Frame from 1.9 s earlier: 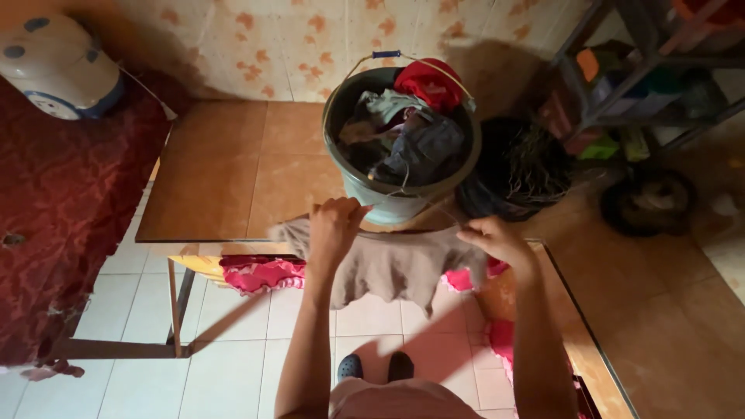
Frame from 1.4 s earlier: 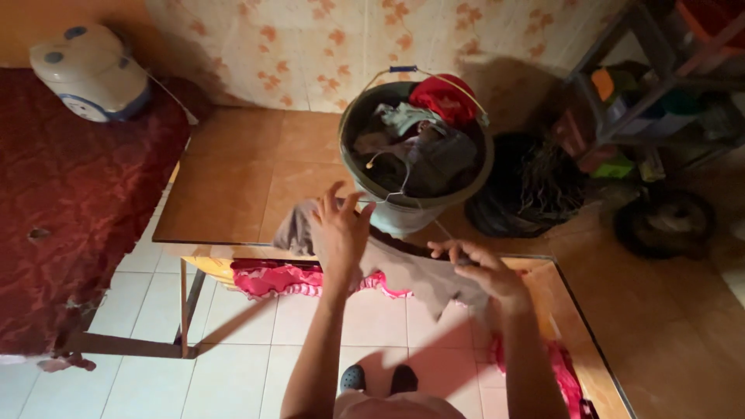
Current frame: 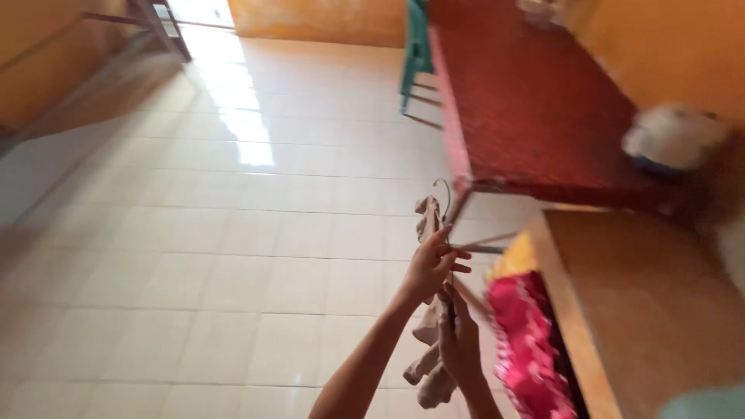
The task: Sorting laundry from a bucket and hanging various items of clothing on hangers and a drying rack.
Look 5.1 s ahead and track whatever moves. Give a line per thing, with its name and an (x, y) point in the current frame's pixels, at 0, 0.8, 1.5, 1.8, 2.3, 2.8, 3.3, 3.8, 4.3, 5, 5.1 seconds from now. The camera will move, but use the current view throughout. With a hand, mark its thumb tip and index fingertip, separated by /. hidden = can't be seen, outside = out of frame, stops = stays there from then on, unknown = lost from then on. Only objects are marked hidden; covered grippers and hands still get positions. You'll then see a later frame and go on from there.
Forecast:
taupe shirt: (431, 317) (167, 240) (24, 175) outside outside outside outside outside outside outside outside
wire hanger: (446, 223) (128, 154) outside outside outside outside outside outside outside outside outside
left hand: (452, 253)/(448, 224) (167, 185)/(149, 162) outside outside outside outside outside outside outside outside outside
right hand: (447, 312)/(449, 285) (193, 222)/(188, 203) (6, 151)/outside outside outside outside outside outside outside outside outside

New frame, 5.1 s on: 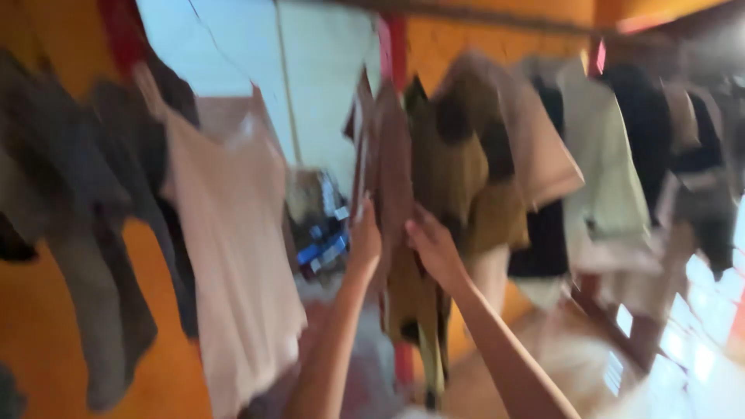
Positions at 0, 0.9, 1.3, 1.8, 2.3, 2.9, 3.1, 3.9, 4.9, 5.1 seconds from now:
left hand: (366, 203)/(369, 197) outside outside unknown
right hand: (409, 226)/(412, 203) outside unknown

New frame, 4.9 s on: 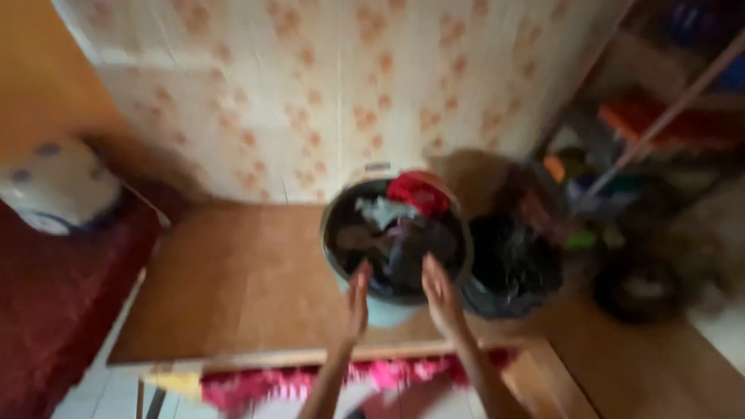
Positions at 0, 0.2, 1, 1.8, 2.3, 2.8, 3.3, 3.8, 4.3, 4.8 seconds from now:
blue-gray garment: (413, 254) (413, 254) (404, 226) (405, 199) (394, 211) (397, 158) (397, 158) (397, 158) (397, 158) hidden
maroon garment: hidden hidden (406, 236) (406, 236) (406, 236) (406, 236) (409, 231) (425, 190) (406, 204) (411, 221)
left hand: (359, 278)/(363, 263) (365, 238)/(362, 226) (383, 231)/(383, 233) (357, 222)/(361, 229) (385, 253)/(387, 254) (375, 233)/(373, 239) (394, 237)/(387, 236) (402, 221)/(385, 192) (355, 179)/(373, 170) (349, 193)/(365, 196)
right hand: (425, 277)/(430, 256) (396, 255)/(405, 218) (416, 212)/(419, 214) (446, 233)/(435, 214) (410, 276)/(411, 245) (423, 244)/(419, 241) (416, 231)/(419, 223) (459, 161)/(454, 147) (469, 196)/(441, 188) (467, 201)/(454, 192)

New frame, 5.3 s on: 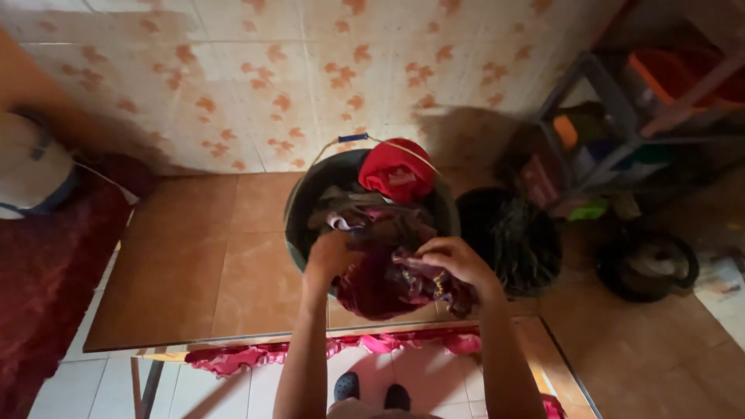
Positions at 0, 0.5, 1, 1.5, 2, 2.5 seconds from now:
maroon garment: (390, 283) (409, 291) (396, 271) (390, 282) (397, 278) (403, 205)
left hand: (366, 258)/(353, 248) (381, 271)/(376, 262) (344, 207)/(357, 208) (344, 197)/(353, 205) (394, 227)/(384, 207) (388, 231)/(357, 176)
right hand: (429, 250)/(421, 247) (407, 265)/(403, 234) (418, 279)/(408, 254) (395, 251)/(389, 229) (400, 244)/(394, 225) (412, 180)/(425, 156)

